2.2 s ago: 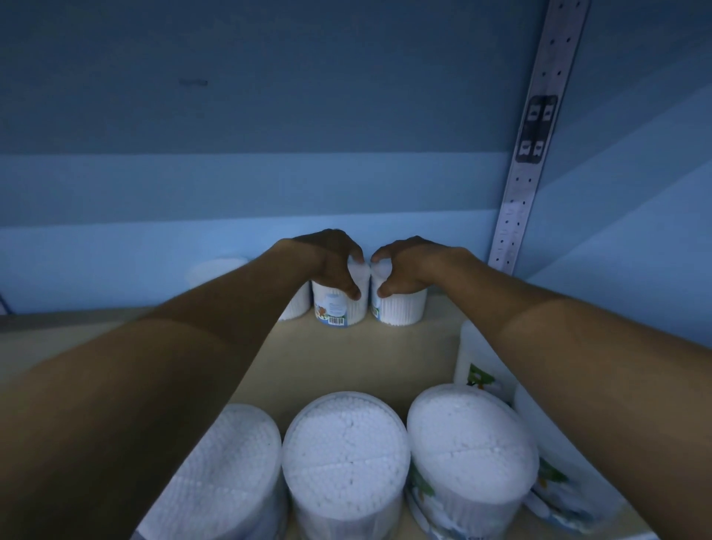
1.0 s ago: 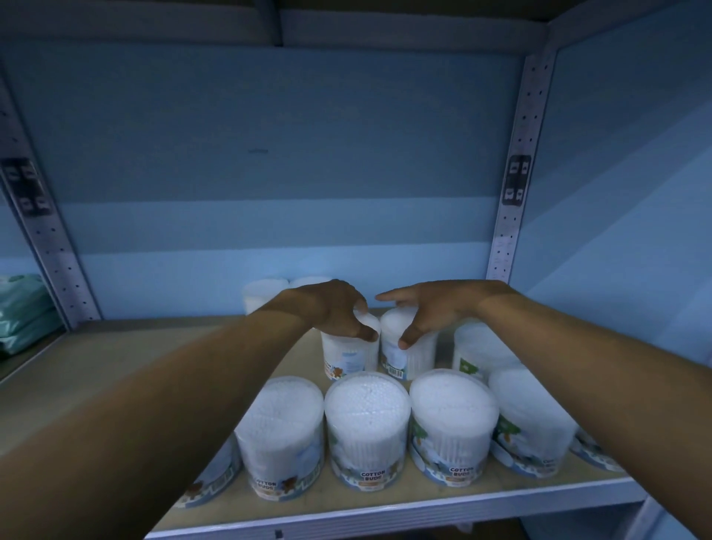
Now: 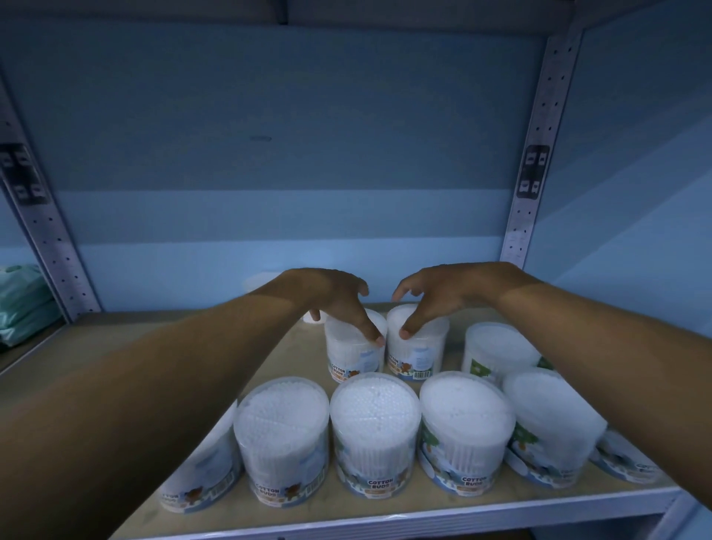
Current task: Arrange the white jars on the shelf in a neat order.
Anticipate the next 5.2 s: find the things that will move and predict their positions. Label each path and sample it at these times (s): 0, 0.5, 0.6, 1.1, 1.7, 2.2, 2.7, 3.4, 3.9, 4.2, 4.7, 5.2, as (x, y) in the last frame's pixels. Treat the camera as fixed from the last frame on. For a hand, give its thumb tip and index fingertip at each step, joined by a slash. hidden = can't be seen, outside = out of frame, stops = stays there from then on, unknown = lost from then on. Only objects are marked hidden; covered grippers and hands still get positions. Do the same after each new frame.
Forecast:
white cotton bud jar: (416, 345) (417, 346) (417, 345) (420, 346) (421, 346) (426, 350) (431, 354) (433, 355) (433, 354) (424, 365) stops
white cotton bud jar: (261, 283) (261, 283) (261, 283) (261, 283) (261, 283) (261, 283) (261, 283) (261, 283) (261, 283) (261, 283) (261, 283) (266, 300)
white cotton bud jar: (314, 314) (314, 314) (314, 314) (314, 314) (314, 314) (314, 314) (314, 314) (314, 314) (314, 314) (314, 314) (314, 314) (311, 297)
left hand: (382, 338)/(366, 294) (380, 349)/(359, 314) (381, 347)/(361, 313) (384, 344)/(366, 308) (384, 347)/(368, 313) (388, 354)/(371, 316) (392, 361)/(373, 324) (392, 361)/(373, 326) (389, 362)/(372, 320) (367, 352)/(356, 319) (291, 310)/(289, 276) (285, 295)/(279, 263)
right hand: (400, 335)/(393, 301) (417, 346)/(393, 312) (415, 344)/(393, 309) (409, 343)/(399, 309) (407, 344)/(395, 311) (413, 358)/(394, 319) (418, 365)/(398, 325) (417, 372)/(400, 329) (416, 371)/(401, 329) (391, 345)/(383, 315) (344, 313)/(337, 297) (303, 299)/(309, 264)

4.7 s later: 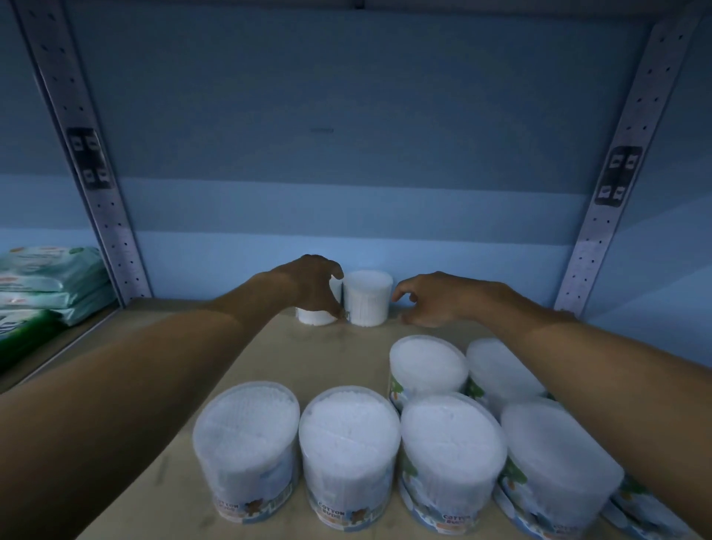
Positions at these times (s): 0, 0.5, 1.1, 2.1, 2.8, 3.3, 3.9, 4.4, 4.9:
white cotton bud jar: (318, 303) (315, 296) (312, 299) (276, 353) (273, 354) (271, 354) (266, 353) (271, 350) (272, 350)
white cotton bud jar: (367, 297) (362, 297) (360, 300) (345, 349) stops
left hand: (345, 311)/(342, 275) (335, 294)/(329, 260) (336, 294)/(328, 269) (301, 347)/(303, 311) (302, 349)/(300, 296) (299, 345)/(285, 312) (291, 352)/(293, 297) (305, 343)/(294, 292) (295, 348)/(292, 295)
right hand: (401, 318)/(391, 300) (353, 300)/(359, 263) (347, 299)/(356, 271) (327, 343)/(332, 306) (317, 337)/(331, 300) (323, 345)/(326, 306) (318, 347)/(332, 309) (345, 350)/(320, 313) (331, 343)/(332, 310)

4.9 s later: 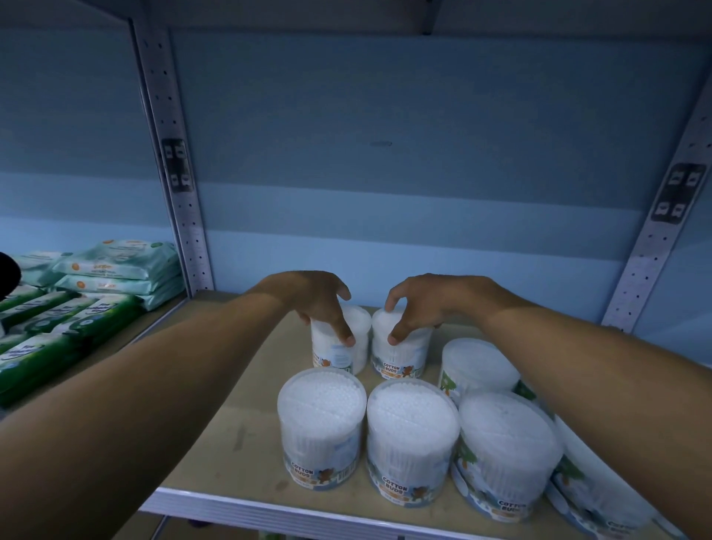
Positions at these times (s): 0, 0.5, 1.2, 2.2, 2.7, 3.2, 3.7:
white cotton bud jar: (340, 341) (338, 341) (338, 340) (339, 348) (340, 352) stops
white cotton bud jar: (400, 345) (398, 343) (399, 343) (402, 353) (408, 358) stops
left hand: (354, 342)/(347, 294) (351, 339)/(352, 291) (354, 341)/(352, 301) (361, 342)/(352, 314) (359, 349)/(352, 319) (357, 354)/(350, 324) (360, 360)/(351, 325)
right hand: (387, 340)/(386, 310) (383, 334)/(382, 297) (383, 337)/(379, 305) (385, 356)/(379, 314) (386, 366)/(381, 325) (384, 373)/(381, 328) (378, 373)/(382, 329)

